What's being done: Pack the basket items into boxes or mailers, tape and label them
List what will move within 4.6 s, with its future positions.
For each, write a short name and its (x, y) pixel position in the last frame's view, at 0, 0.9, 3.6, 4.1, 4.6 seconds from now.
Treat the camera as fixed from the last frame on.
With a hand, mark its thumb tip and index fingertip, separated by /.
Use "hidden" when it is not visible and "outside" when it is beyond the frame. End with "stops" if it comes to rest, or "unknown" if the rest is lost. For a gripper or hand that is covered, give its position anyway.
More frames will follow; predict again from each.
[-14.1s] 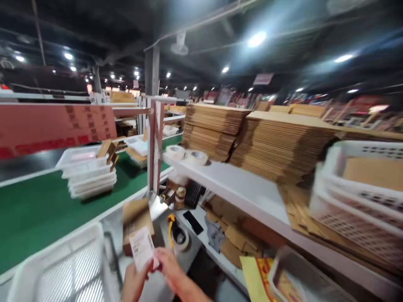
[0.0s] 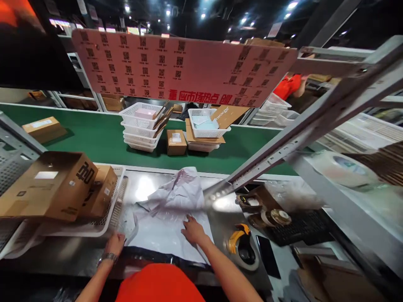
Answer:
white plastic mailer bag: (171, 216) (171, 210) (167, 209) (160, 212) (161, 209)
large cardboard box with black logo: (50, 186) (50, 186) (228, 248) (229, 256) outside
left hand: (126, 233)/(122, 234) (169, 258)/(167, 227) (142, 255)/(141, 250) (135, 257)/(145, 243) (156, 241)/(155, 246)
right hand: (184, 230)/(183, 223) (171, 174)/(174, 169) (235, 269)/(226, 261) (236, 271)/(226, 266) outside

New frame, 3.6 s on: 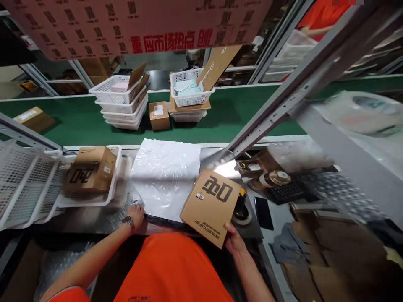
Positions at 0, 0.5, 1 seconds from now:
large cardboard box with black logo: (211, 206) (210, 212) (179, 258)
left hand: (144, 217)/(144, 214) (139, 220)/(147, 209) (155, 207)/(155, 210)
right hand: (224, 224)/(218, 218) (225, 225)/(217, 222) (224, 286)/(205, 274)

